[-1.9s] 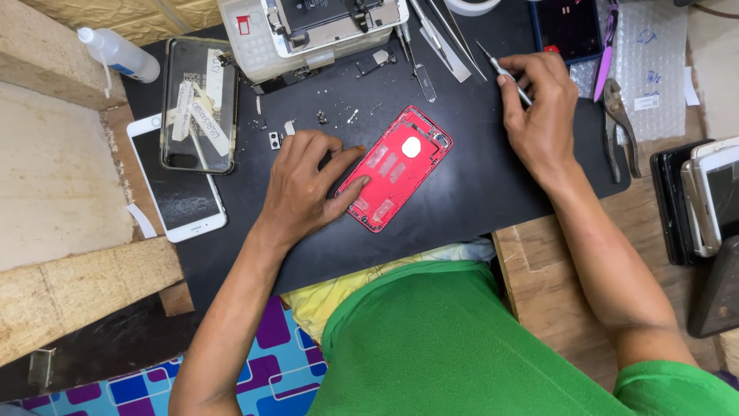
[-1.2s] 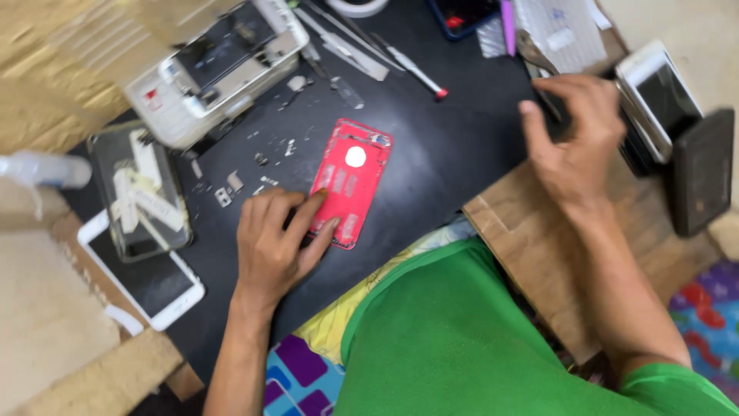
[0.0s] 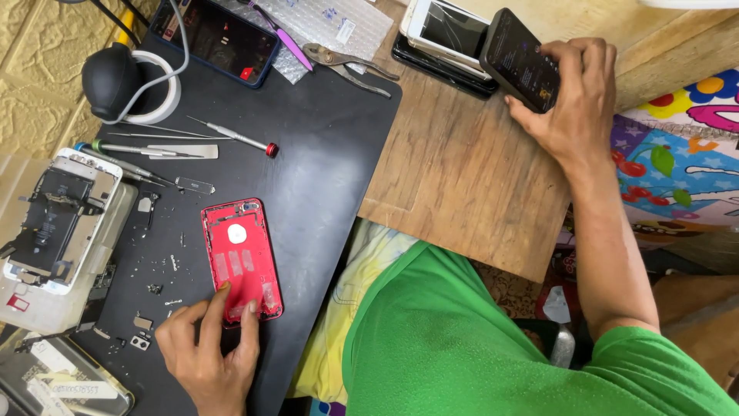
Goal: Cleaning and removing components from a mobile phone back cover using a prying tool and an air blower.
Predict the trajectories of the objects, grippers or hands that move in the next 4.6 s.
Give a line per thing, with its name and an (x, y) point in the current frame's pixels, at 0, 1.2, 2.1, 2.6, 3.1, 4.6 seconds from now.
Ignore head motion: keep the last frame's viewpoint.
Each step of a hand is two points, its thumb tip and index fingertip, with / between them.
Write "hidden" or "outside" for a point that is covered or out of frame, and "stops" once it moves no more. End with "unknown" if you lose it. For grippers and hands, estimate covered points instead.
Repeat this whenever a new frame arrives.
left hand: (248, 296)/(225, 288) (246, 297)/(224, 290) (243, 298)/(221, 291) (243, 298)/(221, 291) (242, 299)/(222, 292) (271, 301)/(215, 284)
right hand: (510, 96)/(549, 50) (503, 120)/(529, 25) (501, 117)/(526, 18) (500, 118)/(525, 21) (500, 118)/(522, 23) (502, 106)/(515, 73)

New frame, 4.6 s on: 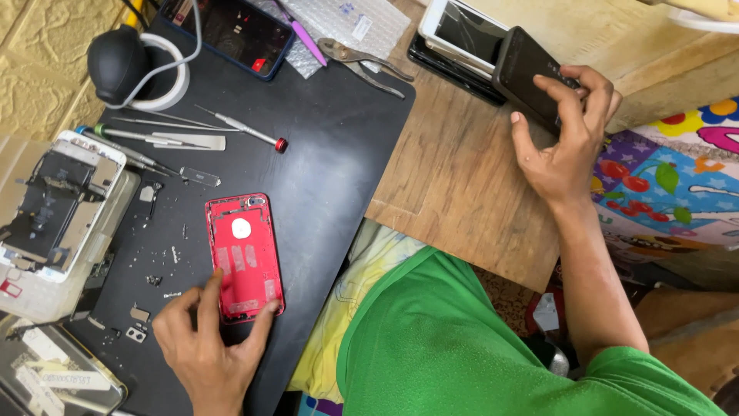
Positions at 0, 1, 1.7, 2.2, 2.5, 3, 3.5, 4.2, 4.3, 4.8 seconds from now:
red phone back cover: (245, 258) (229, 275) (214, 296) (214, 299) stops
left hand: (273, 298)/(217, 278) (292, 308)/(183, 293) (239, 340)/(174, 336) (239, 337)/(184, 334) stops
right hand: (520, 113)/(536, 81) (268, 260)/(181, 236) (260, 286)/(179, 251) (241, 301)/(172, 276) (229, 315)/(165, 293) (215, 308)/(155, 285) (208, 312)/(157, 287) (197, 318)/(153, 294) (198, 319)/(157, 298) (199, 314)/(161, 294)

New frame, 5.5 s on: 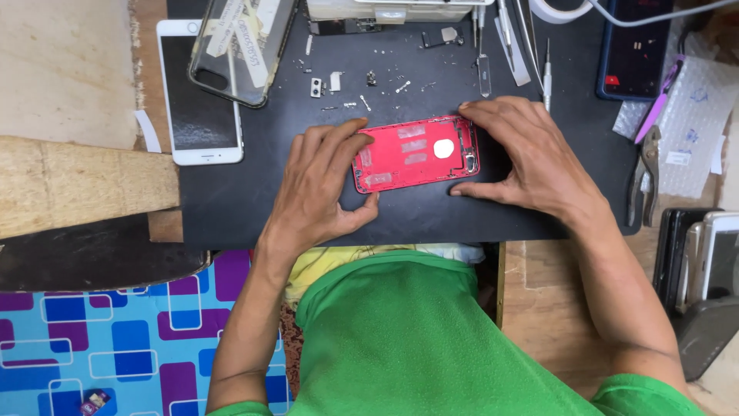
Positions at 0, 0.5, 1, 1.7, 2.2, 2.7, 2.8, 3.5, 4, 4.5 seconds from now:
red phone back cover: (415, 154) (415, 158) (416, 155) (417, 146) (417, 148) (411, 166) stops
silver screwdriver with red cap: (547, 83) (547, 83) (547, 83) (547, 83) (547, 83) (547, 83) (547, 83) (547, 83) (551, 95) (599, 91)
left hand: (376, 192)/(368, 140) (381, 191)/(364, 140) (376, 192)/(363, 136) (377, 183)/(364, 131) (385, 185)/(364, 129) (385, 211)/(359, 164) (385, 216)/(360, 172) (380, 217)/(356, 174) (391, 194)/(365, 147) (392, 190)/(376, 148)
right hand: (455, 197)/(461, 112) (451, 192)/(463, 118) (449, 183)/(466, 116) (445, 181)/(466, 119) (446, 183)/(475, 115) (450, 180)/(467, 125) (451, 180)/(465, 129) (509, 130)/(520, 111) (550, 124)/(562, 100) (605, 128)/(578, 125)

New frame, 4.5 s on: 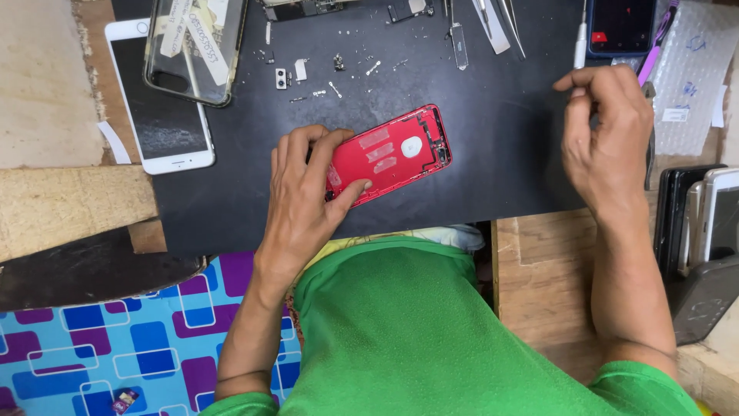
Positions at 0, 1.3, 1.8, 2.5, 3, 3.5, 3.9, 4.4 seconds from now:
silver screwdriver with red cap: (580, 52) (575, 64) (511, 60) (508, 59) (506, 58) (554, 37) (536, 25) (517, 41)
left hand: (368, 179)/(347, 137) (365, 182)/(363, 151) (365, 182)/(363, 151) (364, 182)/(363, 151) (364, 181)/(363, 150) (367, 177)/(357, 135) (365, 178)/(350, 130) (362, 176)/(345, 138)
right hand: (589, 91)/(560, 90) (547, 70)/(542, 71) (482, 75)/(480, 81) (479, 73)/(478, 81) (478, 74)/(478, 80) (536, 42)/(541, 38) (531, 39)/(547, 23) (523, 63)/(539, 52)

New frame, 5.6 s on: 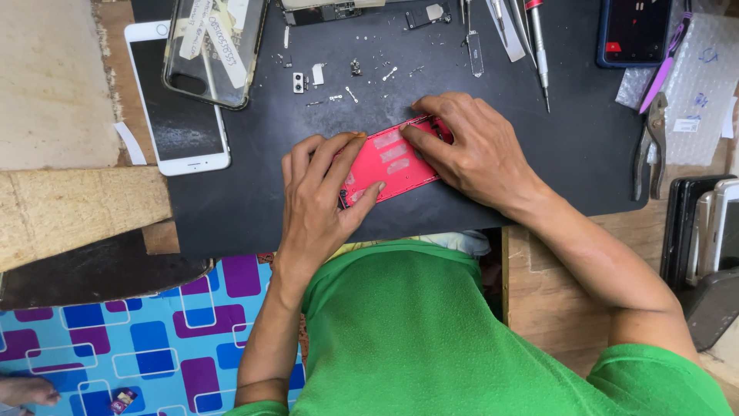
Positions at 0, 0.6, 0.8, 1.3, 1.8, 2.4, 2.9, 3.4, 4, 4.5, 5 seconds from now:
left hand: (381, 181)/(363, 139) (380, 183)/(365, 142) (380, 182)/(365, 142) (381, 182)/(363, 140) (380, 183)/(365, 142) (404, 168)/(398, 136) (422, 166)/(410, 132) (414, 148)/(412, 126) (411, 131)/(412, 131) stops
right hand: (415, 134)/(407, 126) (412, 138)/(411, 134) (414, 135)/(409, 129) (424, 128)/(427, 125) (421, 133)/(416, 131) (421, 133)/(419, 132) (439, 122)/(439, 111) (449, 112)/(449, 105) (449, 116)/(441, 114) stops

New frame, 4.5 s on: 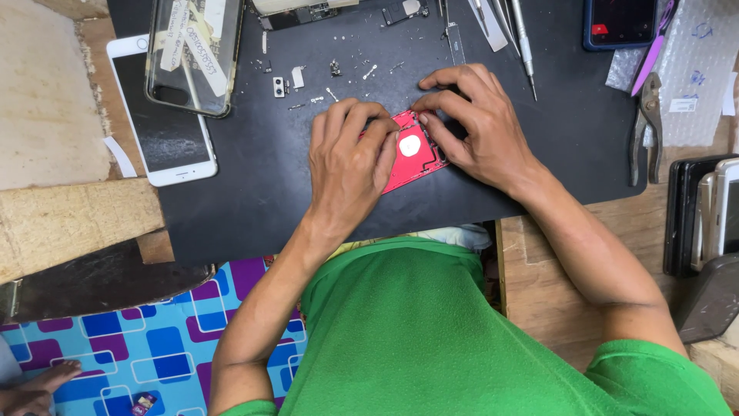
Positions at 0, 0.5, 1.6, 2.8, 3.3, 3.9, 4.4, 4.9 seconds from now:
red phone back cover: (385, 159) (384, 159) (383, 158) (382, 157) (382, 158) (383, 159) (384, 162) (414, 163)
left hand: (393, 131)/(392, 130) (394, 130)/(392, 129) (399, 132)/(398, 129) (402, 132)/(402, 131) (403, 137)/(403, 138) (390, 134)/(390, 133) (353, 143)/(370, 130) (379, 175)/(385, 159)
right hand: (424, 112)/(417, 107) (426, 112)/(418, 110) (423, 115)/(421, 113) (422, 131)/(425, 124) (437, 128)/(421, 125) (454, 165)/(460, 129) (444, 165)/(452, 140) (458, 121)/(449, 94)

